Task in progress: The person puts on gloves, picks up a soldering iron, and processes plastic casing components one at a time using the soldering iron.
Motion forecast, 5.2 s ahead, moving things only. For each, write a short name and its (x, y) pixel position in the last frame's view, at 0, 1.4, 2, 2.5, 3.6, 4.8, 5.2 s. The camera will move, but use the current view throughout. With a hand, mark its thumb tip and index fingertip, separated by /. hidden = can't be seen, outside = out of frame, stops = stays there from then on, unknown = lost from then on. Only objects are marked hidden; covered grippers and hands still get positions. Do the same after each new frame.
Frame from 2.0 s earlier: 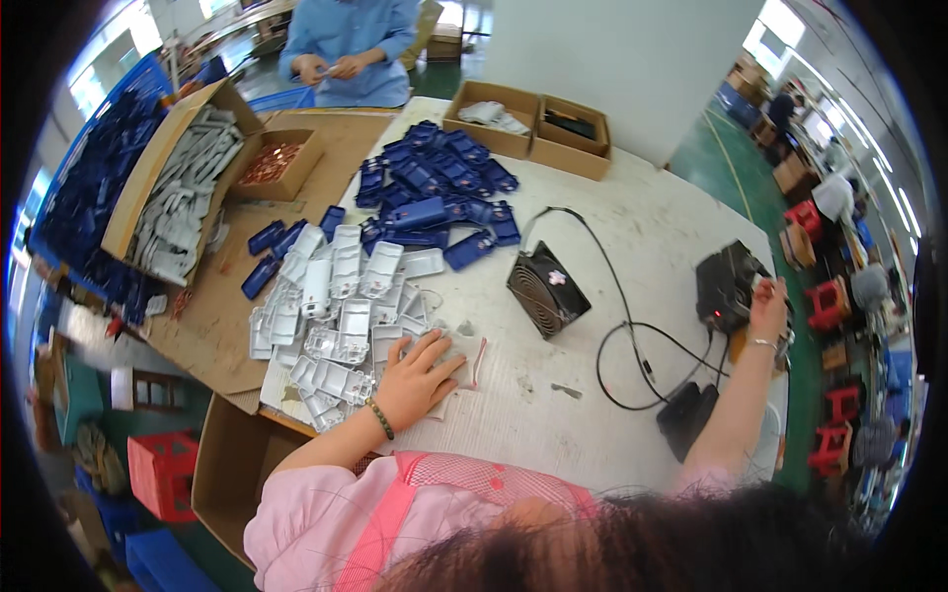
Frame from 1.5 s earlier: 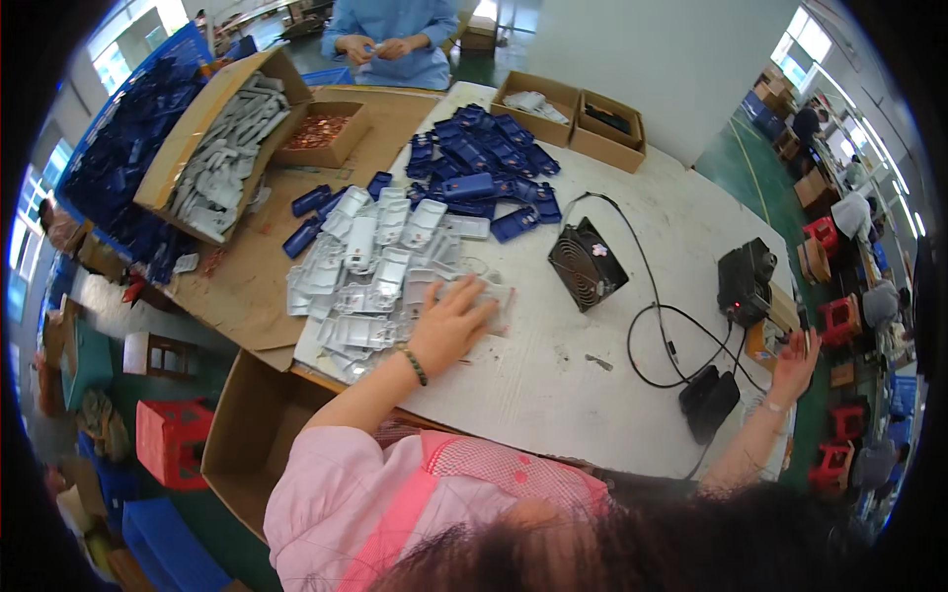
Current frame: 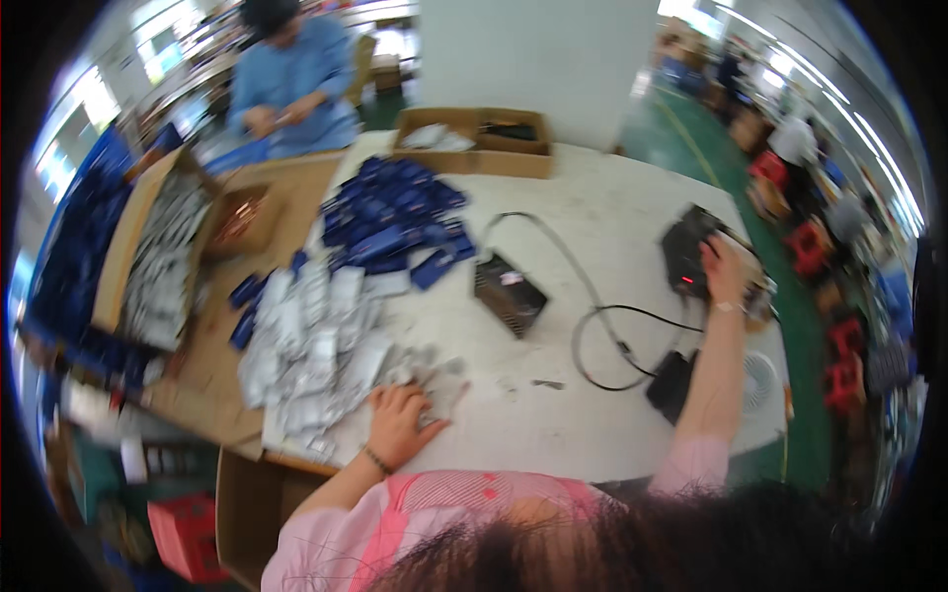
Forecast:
left hand: (440, 424)/(427, 410) (452, 444)/(449, 438) (463, 455)/(462, 450) (473, 471)/(472, 467) (351, 408)/(321, 369) (394, 433)/(394, 428) (373, 411)/(375, 406)
right hand: (717, 240)/(712, 238) (463, 389)/(445, 374) (435, 376)/(409, 378) (427, 380)/(390, 380) (360, 410)/(340, 365) (416, 361)/(416, 352) (386, 413)/(395, 403)

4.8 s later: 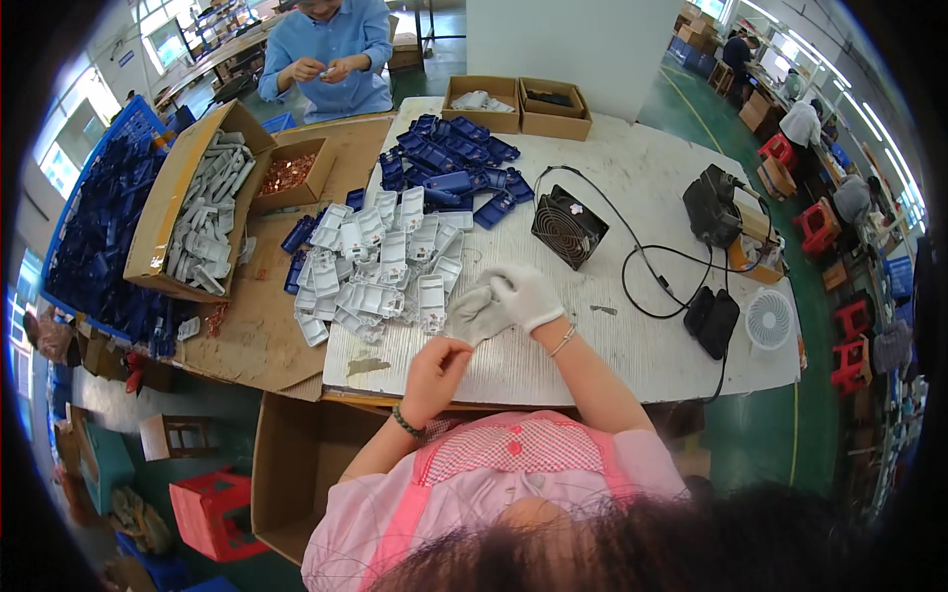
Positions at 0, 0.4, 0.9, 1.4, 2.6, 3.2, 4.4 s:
left hand: (467, 358)/(467, 353) (441, 341)/(443, 336) (462, 342)/(462, 334) (457, 300)/(473, 289) (467, 313)/(476, 304) (453, 301)/(488, 304) (397, 301)/(456, 272)
right hand: (489, 289)/(488, 281) (451, 346)/(460, 336) (472, 327)/(474, 327) (463, 361)/(464, 357) (448, 384)/(453, 375) (448, 395)/(451, 390) (491, 323)/(498, 318)

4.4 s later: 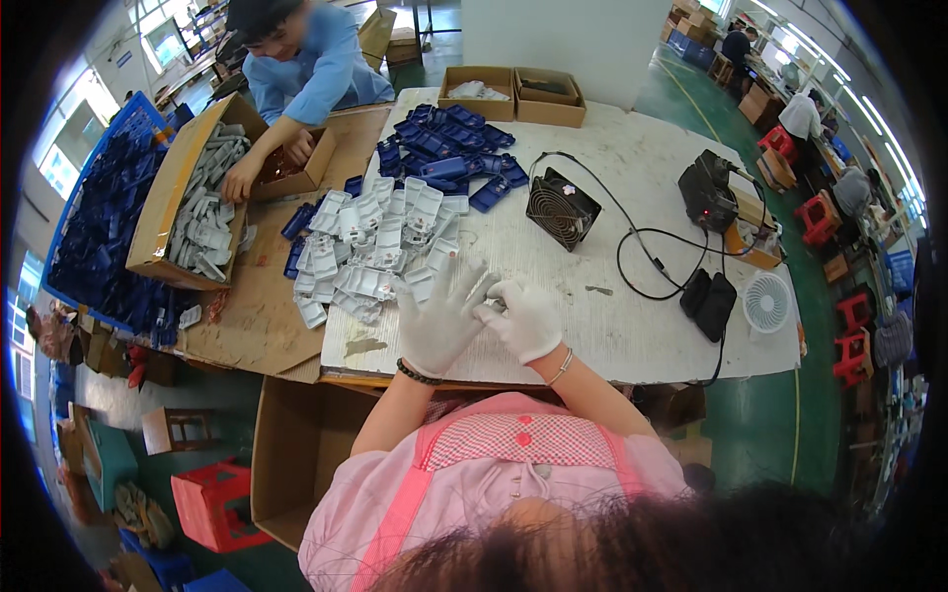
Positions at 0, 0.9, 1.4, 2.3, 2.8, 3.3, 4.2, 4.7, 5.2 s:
soldering iron: (733, 169) (733, 169) (733, 169) (733, 169) (733, 169) (740, 176) (620, 246) (567, 269) (562, 281)
left hand: (396, 281)/(454, 253) (481, 302)/(473, 272) (502, 310)/(491, 267) (503, 303)/(503, 287) (528, 279)/(532, 277) (514, 277)/(515, 273) (564, 270)/(573, 254) (453, 238)/(447, 250) (220, 361)/(196, 358)
right hand: (488, 303)/(495, 299) (454, 343)/(461, 340) (456, 363)/(463, 363) (613, 455)/(617, 459) (647, 346)/(639, 342) (728, 164)/(725, 172) (617, 261)/(604, 235) (572, 275)/(558, 254) (598, 271)/(566, 263)

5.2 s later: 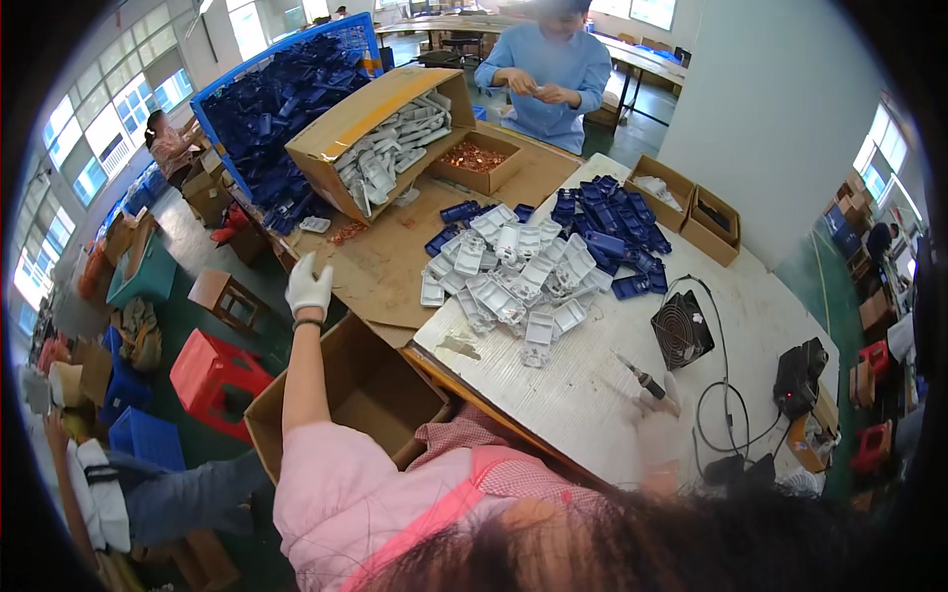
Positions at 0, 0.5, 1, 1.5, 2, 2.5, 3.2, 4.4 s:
soldering iron: (653, 388) (657, 379) (662, 380) (667, 381) (672, 382) (693, 382) (687, 379) (684, 381)
white plastic casing: (539, 336) (539, 336) (545, 342) (597, 354) (606, 356) (633, 350) (636, 348) (644, 345)
left hand: (326, 271)/(307, 254) (473, 325)/(476, 315) (549, 372)/(544, 362) (594, 376)/(590, 361) (593, 345)/(614, 320) (617, 337)/(614, 333) stops
right hand: (682, 397)/(661, 377) (666, 384)/(658, 377) (674, 374)/(661, 375) (679, 374)/(666, 375) (672, 380)/(665, 383) (679, 387)/(675, 391) (671, 385)/(667, 386) (668, 388)/(665, 387)

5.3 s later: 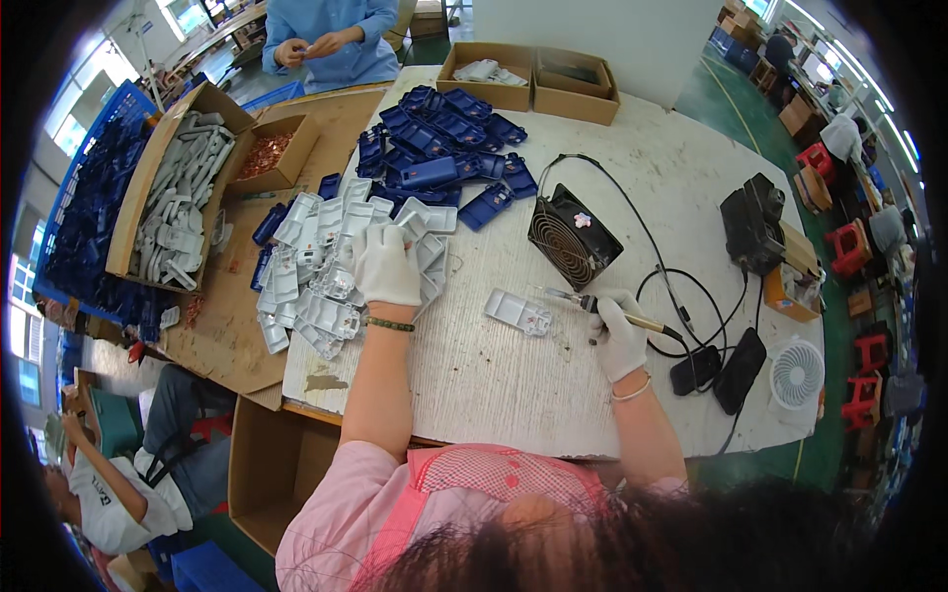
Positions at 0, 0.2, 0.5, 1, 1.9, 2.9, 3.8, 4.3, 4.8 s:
soldering iron: (607, 309) (607, 310) (612, 310) (596, 320) (591, 321) (606, 307) (598, 296) (614, 298) (619, 298)
white plastic casing: (410, 228) (410, 237) (484, 282) (512, 305) (508, 304) (526, 331) stops
left hand: (411, 243)/(404, 246) (407, 242)/(409, 232) (465, 277)/(474, 239) (486, 290)/(482, 284) (488, 289)/(483, 285) (497, 263)/(501, 254) (692, 567)/(719, 535) outside/(771, 586) (732, 582)/(755, 562)
right hand: (605, 300)/(602, 304) (607, 302)/(602, 306) (611, 301)/(604, 304) (587, 313)/(585, 313) (581, 317)/(578, 313) (606, 299)/(600, 303) (605, 299)/(601, 302) (607, 287)/(602, 291) (606, 286)/(601, 289)

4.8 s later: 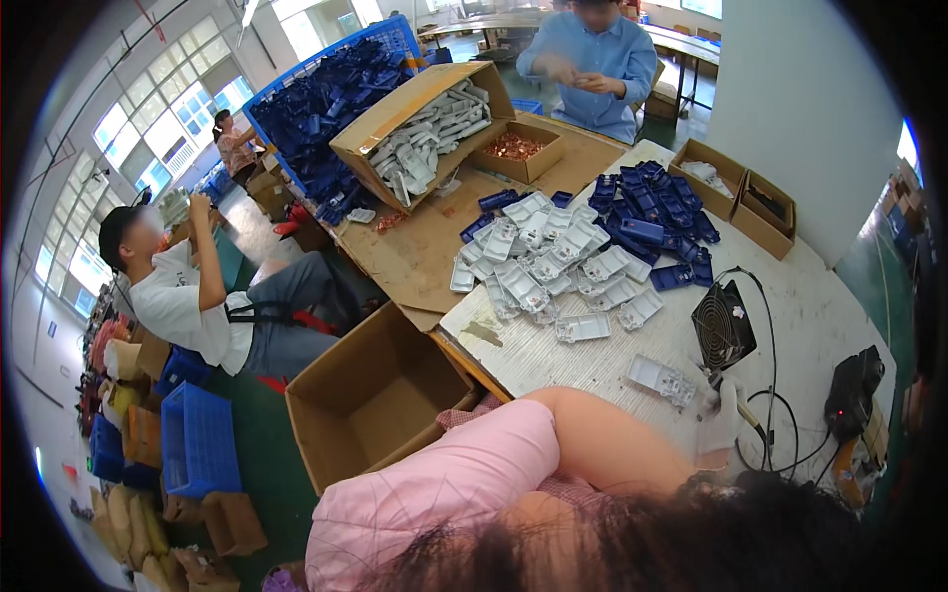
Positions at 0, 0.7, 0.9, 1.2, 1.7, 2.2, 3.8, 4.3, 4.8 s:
soldering iron: (732, 397) (731, 394) (733, 398) (731, 391) (726, 394) (730, 400) (714, 402) (712, 401) (725, 404)
white plastic casing: hidden hidden hidden hidden hidden (641, 288) (662, 356) (664, 358) (656, 380)
left hand: outside (644, 553)/(668, 545) (622, 537)/(648, 529) (597, 517)/(623, 508) (648, 532)/(672, 530) (647, 304)/(651, 292) (662, 338)/(659, 332) (664, 340)/(661, 334) (625, 295)/(631, 287)
right hand: (727, 382)/(723, 384) (730, 381)/(725, 383) (728, 381)/(723, 383) (724, 379)/(719, 380) (718, 380)/(712, 381) (721, 375)/(714, 379) (709, 394)/(707, 393) (709, 391)/(706, 393) (727, 394)/(722, 397)

